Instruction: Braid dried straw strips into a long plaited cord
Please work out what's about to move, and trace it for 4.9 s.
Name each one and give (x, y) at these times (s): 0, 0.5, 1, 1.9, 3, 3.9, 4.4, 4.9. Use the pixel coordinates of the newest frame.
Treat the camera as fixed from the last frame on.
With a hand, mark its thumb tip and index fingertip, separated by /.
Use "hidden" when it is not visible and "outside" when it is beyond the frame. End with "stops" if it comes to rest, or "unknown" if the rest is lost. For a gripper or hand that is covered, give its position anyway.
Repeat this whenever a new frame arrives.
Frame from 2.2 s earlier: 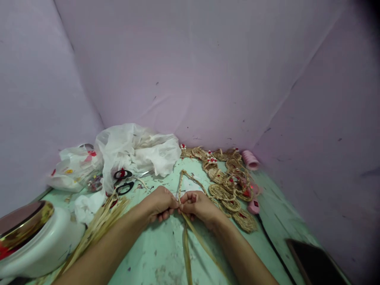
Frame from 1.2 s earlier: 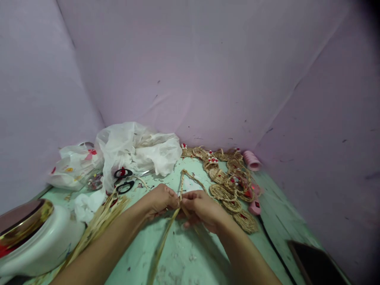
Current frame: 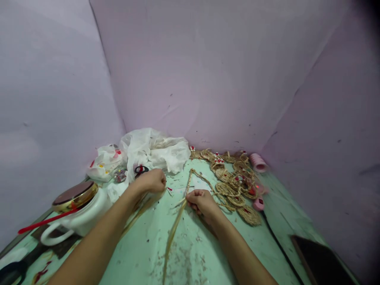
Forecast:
dried straw strip: (140, 213) (159, 222) (161, 227) (192, 228) hidden hidden hidden hidden
left hand: (160, 190)/(162, 192) (183, 197)/(183, 199) (182, 199)/(182, 202) (195, 197)/(187, 200) unknown
right hand: (186, 198)/(188, 201) (187, 196)/(188, 199) (187, 196)/(189, 198) (189, 196)/(191, 197) (195, 203)/(194, 208) (193, 193)/(191, 194) (189, 200)/(191, 203) (188, 200)/(192, 203)

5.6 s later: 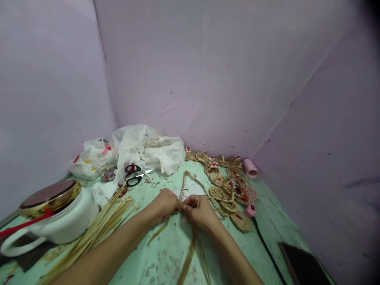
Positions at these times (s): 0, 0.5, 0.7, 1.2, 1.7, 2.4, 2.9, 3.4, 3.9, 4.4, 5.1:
right hand: (184, 208)/(183, 211) (181, 215)/(178, 221) (183, 203)/(183, 209) (180, 207)/(183, 211) (182, 211)/(182, 209) (184, 212)/(184, 214) (180, 222)/(181, 227) (179, 207)/(183, 211) (183, 213)/(182, 212) (182, 214)/(182, 214) (182, 219)/(185, 225)

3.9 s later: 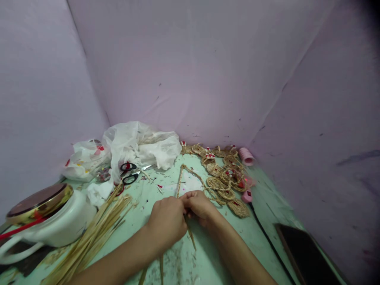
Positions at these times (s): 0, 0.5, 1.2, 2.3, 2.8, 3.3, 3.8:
left hand: (182, 216)/(181, 218) (179, 206)/(176, 211) (177, 205)/(173, 206) (180, 219)/(179, 221) (180, 209)/(179, 211) stops
right hand: (180, 206)/(180, 205) (180, 207)/(180, 207) (179, 212)/(183, 217) (179, 208)/(181, 207) (180, 205)/(182, 206) (183, 207)/(183, 206) (186, 215)/(183, 218)

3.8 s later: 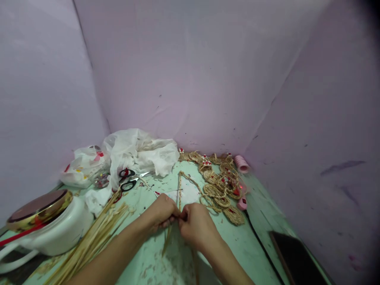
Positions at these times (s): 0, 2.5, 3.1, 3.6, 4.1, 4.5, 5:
dried straw strip: hidden (97, 220) (106, 251) (140, 253) (144, 253) (155, 262) (189, 263)
left hand: (180, 215)/(175, 217) (123, 185)/(123, 188) (134, 210)/(133, 213) (169, 220)/(164, 227) (172, 220)/(166, 224) (175, 218)/(172, 222) (176, 219)/(173, 214)
right hand: (183, 221)/(180, 225) (177, 216)/(180, 217) (176, 215)/(180, 217) stops

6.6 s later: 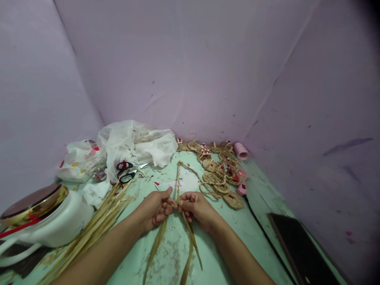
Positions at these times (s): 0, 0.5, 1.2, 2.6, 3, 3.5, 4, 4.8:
dried straw strip: (190, 253) (190, 252) (208, 260) hidden hidden hidden hidden hidden
left hand: (176, 190)/(176, 207) (178, 205)/(177, 210) (177, 208)/(177, 212) (177, 208)/(174, 211) (175, 209)/(176, 212) (169, 209)/(168, 215) (175, 209)/(171, 219) (174, 211)/(171, 213)
right hand: (177, 203)/(180, 206) (176, 205)/(179, 205) (186, 208)/(184, 212) (175, 215)/(178, 209) (173, 206)/(178, 210) (175, 206)/(177, 209) (175, 207)/(177, 208) (179, 208)/(176, 209)

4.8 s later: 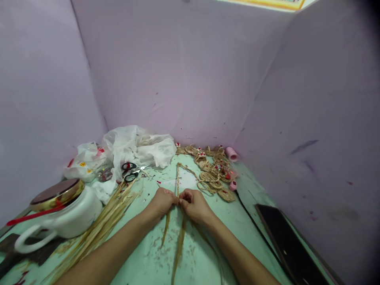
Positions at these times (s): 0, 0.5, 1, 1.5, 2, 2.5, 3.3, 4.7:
braided straw cord: (177, 185) (176, 185) (178, 184) (176, 187) (177, 185) (177, 188) (176, 187) (181, 178)
left hand: (177, 203)/(175, 204) (176, 202)/(174, 205) (178, 204)/(177, 207) (172, 206)/(172, 210) (178, 204)/(177, 211) (177, 206)/(175, 207) (176, 205)/(173, 207) (191, 215)/(189, 210)
right hand: (180, 202)/(178, 202) (179, 211)/(174, 216) (175, 200)/(177, 204) (176, 202)/(179, 205) (177, 201)/(181, 202) (180, 206)/(180, 206) (179, 201)/(179, 200) (145, 190)/(145, 195)

